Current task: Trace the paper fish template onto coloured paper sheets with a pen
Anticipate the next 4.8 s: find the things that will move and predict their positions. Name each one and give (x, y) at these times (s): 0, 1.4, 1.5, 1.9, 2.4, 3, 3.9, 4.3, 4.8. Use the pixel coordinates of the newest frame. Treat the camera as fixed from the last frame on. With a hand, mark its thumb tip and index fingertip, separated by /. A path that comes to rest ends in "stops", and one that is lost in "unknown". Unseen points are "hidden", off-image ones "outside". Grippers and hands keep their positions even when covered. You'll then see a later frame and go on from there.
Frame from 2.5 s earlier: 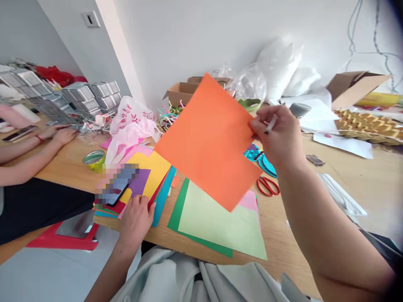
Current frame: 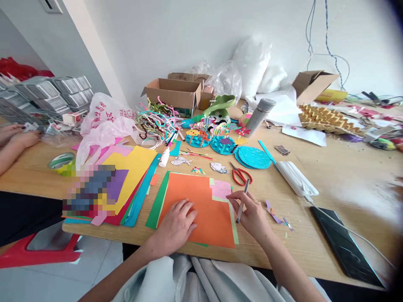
pen with black end: (242, 201) (238, 223) (237, 223) (238, 221) (241, 224) (239, 223) (242, 225) stops
white paper fish template: (219, 167) (215, 214) (215, 215) (217, 212) (218, 207) stops
left hand: (193, 222)/(197, 215) (203, 213)/(198, 214) (209, 212)/(207, 213) (214, 221)/(213, 219) (213, 220)/(215, 215) (215, 224)/(217, 211) (215, 224)/(218, 211) stops
right hand: (232, 199)/(229, 197) (230, 223)/(222, 216) (229, 223)/(221, 216) (231, 221)/(222, 213) (231, 223)/(225, 212) stops

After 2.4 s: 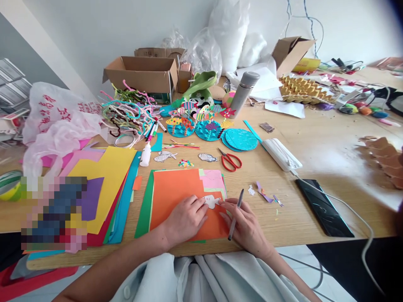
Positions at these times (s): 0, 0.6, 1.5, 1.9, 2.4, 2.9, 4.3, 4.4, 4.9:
pen with black end: (236, 214) (233, 213) (237, 215) (236, 214) (236, 215) (236, 215) (272, 200) (265, 192) (239, 183)
left hand: (207, 215)/(209, 208) (209, 218)/(210, 204) (210, 219)/(211, 204) (210, 219)/(211, 205) (211, 220)/(214, 205) (212, 220)/(215, 205) (217, 226)/(214, 206) stops
right hand: (226, 215)/(218, 206) (224, 214)/(218, 205) (226, 215)/(221, 205) (226, 214)/(220, 206) (226, 214)/(220, 206) (226, 214)/(220, 207) (263, 196)/(253, 180) (260, 186)/(245, 176) (227, 180)/(224, 187)

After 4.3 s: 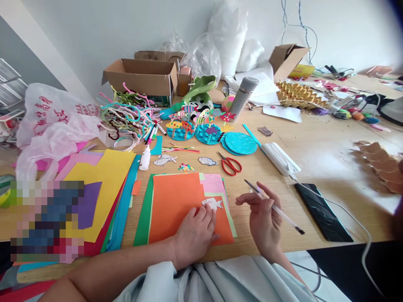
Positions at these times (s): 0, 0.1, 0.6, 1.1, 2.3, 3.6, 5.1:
pen with black end: (275, 207) (268, 198) (240, 189) (248, 188) (222, 194) (223, 191) (233, 189)
right hand: (265, 202)/(256, 187) (262, 192)/(247, 182) (229, 185)/(225, 192) (236, 183)/(236, 189) (211, 192)/(213, 198) (214, 189)/(216, 196) (226, 186)/(227, 194)

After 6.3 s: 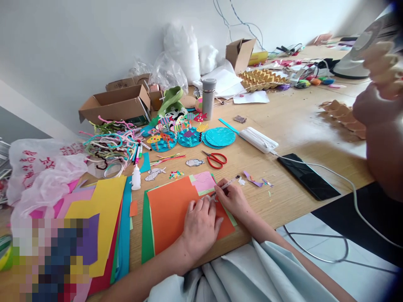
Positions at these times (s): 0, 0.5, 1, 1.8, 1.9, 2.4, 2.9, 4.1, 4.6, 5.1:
right hand: (216, 187)/(217, 193) (217, 188)/(218, 194) (218, 187)/(219, 194) (222, 184)/(224, 191) (222, 184)/(224, 191) (224, 184)/(225, 191) (224, 185)/(225, 192) (221, 188)/(223, 196) stops

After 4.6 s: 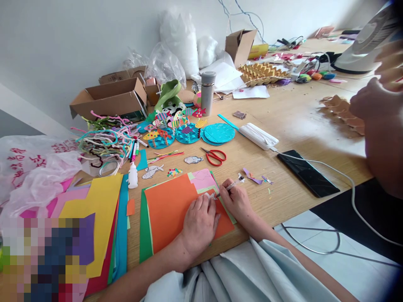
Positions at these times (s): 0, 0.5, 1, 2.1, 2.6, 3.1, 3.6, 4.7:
pen with black end: (229, 187) (229, 188) (221, 176) (202, 183) (202, 184) (201, 184) (201, 185) (199, 187)
white paper fish template: (212, 196) (212, 196) (211, 196) (202, 200) (201, 200) (202, 200) (201, 201) hidden
left hand: (217, 213)/(213, 200) (217, 213)/(213, 199) (221, 215)/(213, 199) (222, 216)/(212, 203) (221, 217)/(213, 210) stops
right hand: (221, 187)/(223, 194) (222, 188)/(223, 195) (210, 179)/(214, 187) (196, 186)/(201, 194) (196, 187)/(200, 194) (194, 188)/(200, 196) (195, 188)/(200, 195) (193, 191)/(199, 198)

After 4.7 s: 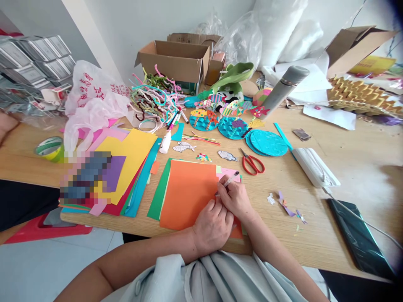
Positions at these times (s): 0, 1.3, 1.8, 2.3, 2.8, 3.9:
pen with black end: (227, 183) (292, 233) (240, 215) (239, 213) (241, 214) (248, 216)
left hand: (234, 220)/(228, 211) (222, 200)/(230, 194) (224, 195)/(228, 189) (224, 196)/(228, 189) (224, 196)/(227, 190) (224, 198)/(227, 199)
right hand: (219, 184)/(222, 192) (265, 216)/(265, 220) (228, 209)/(228, 211) (227, 208)/(225, 209) (228, 208)/(228, 211) (234, 210)/(235, 213)

